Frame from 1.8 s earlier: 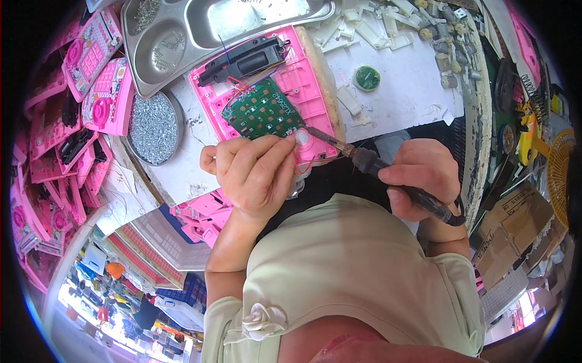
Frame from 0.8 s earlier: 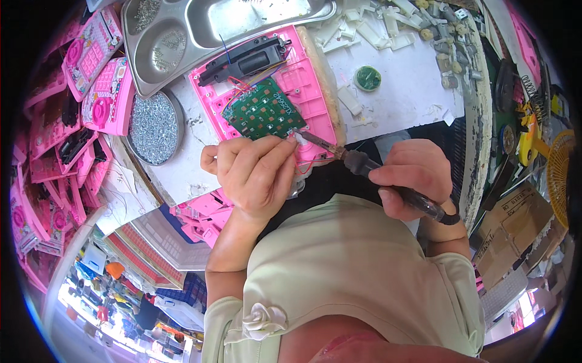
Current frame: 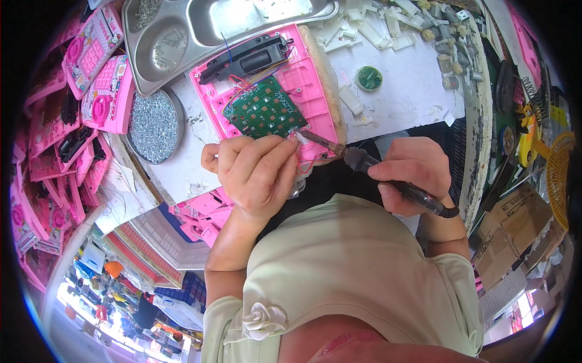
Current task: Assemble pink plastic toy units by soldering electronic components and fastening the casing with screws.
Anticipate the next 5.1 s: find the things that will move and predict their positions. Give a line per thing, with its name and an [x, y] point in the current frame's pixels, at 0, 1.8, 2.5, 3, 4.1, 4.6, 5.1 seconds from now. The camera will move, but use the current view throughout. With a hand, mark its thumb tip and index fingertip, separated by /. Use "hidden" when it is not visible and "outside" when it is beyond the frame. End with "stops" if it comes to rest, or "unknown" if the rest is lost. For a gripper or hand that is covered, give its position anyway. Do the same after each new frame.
black soldering iron: [372, 167] [381, 166] [382, 167] hidden [501, 187] [523, 201] [519, 160]
right hand: [379, 178]/[374, 169] [388, 178]/[384, 169] [388, 179]/[386, 169] unknown

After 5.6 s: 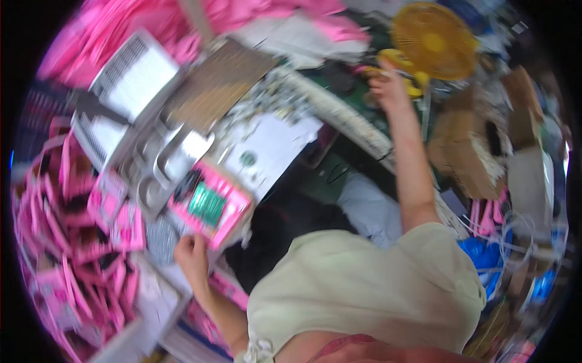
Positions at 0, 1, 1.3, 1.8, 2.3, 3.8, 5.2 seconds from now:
pink toy casing with green circuit board: [209, 204] [262, 193] [493, 134] [491, 131] [489, 138] [313, 150] [332, 152]
left hand: [196, 235]/[199, 246] [241, 248]/[240, 254] [298, 252]/[292, 252] [293, 245]/[292, 245] [297, 241]/[293, 243] [266, 265]/[264, 260] [289, 238]/[290, 235]
right hand: [379, 64]/[373, 65] [320, 185]/[303, 178] [496, 171]/[489, 165] [502, 153]/[497, 149] [502, 162]/[495, 159] [323, 158]/[321, 156] [501, 200]/[499, 206]

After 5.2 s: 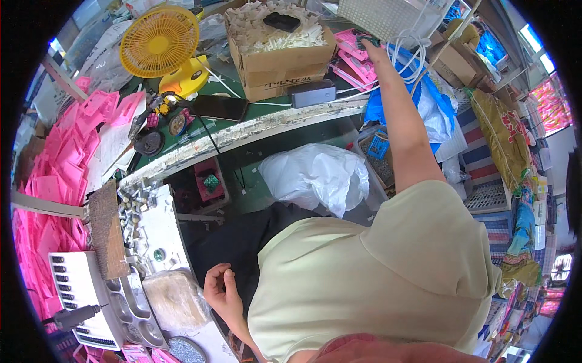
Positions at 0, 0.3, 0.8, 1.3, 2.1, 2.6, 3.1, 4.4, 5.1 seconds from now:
stack of pink toy casings: [355, 60] [355, 61] [358, 58] [358, 47] [360, 58] [361, 56] [355, 40] [360, 38] outside
right hand: [360, 40]/[368, 45] [358, 41]/[362, 48] [361, 45]/[361, 52] [361, 37]/[361, 38] [367, 48]/[365, 51] [364, 48]/[362, 51] [362, 50]/[360, 54] [376, 42]/[373, 38] outside

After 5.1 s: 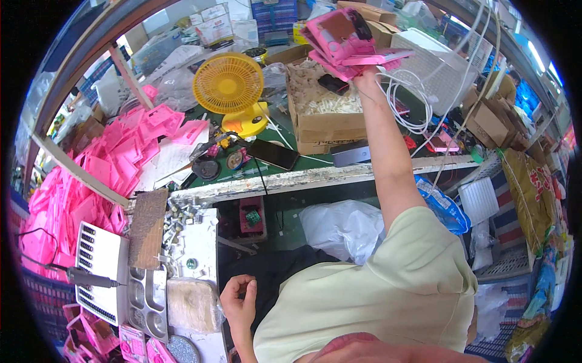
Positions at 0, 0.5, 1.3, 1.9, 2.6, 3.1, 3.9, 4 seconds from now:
stack of pink toy casings: [350, 44] [273, 102] [268, 248] [265, 255] [272, 237] [270, 233] [261, 214] [260, 213]
left hand: [252, 282]/[250, 280] [256, 290]/[248, 279] [256, 281]/[249, 262] [257, 284]/[255, 269] [255, 249]/[254, 248] [249, 234]/[255, 237] [266, 236]/[252, 231] [270, 241]/[253, 234]
right hand: [366, 46]/[356, 41] [323, 84]/[303, 77] [279, 225]/[269, 216] [282, 247]/[264, 223] [276, 215]/[270, 219] [272, 216]/[268, 220] [254, 201]/[251, 202] [251, 200]/[248, 202]

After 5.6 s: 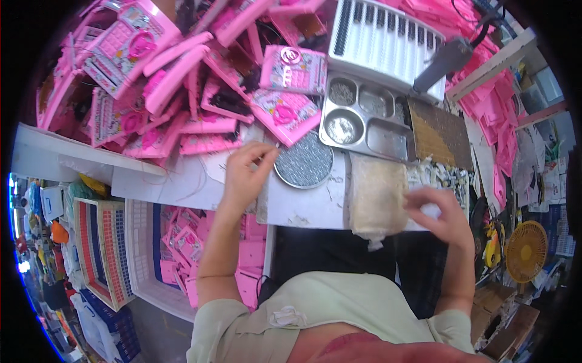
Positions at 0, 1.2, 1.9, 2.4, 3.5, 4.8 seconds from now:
pink toy casing with brown circuit board: hidden [362, 141] [382, 199] [374, 195] [373, 195] [364, 198]
left hand: [274, 154]/[274, 151] [369, 179]/[361, 152] [359, 210]/[353, 175] [361, 231]/[370, 212] [344, 260]/[344, 254] [345, 236]/[348, 229]
right hand: [412, 215]/[408, 196] [401, 179]/[411, 145] [404, 198]/[406, 184] [395, 191]/[397, 192] [355, 239]/[358, 223] unknown

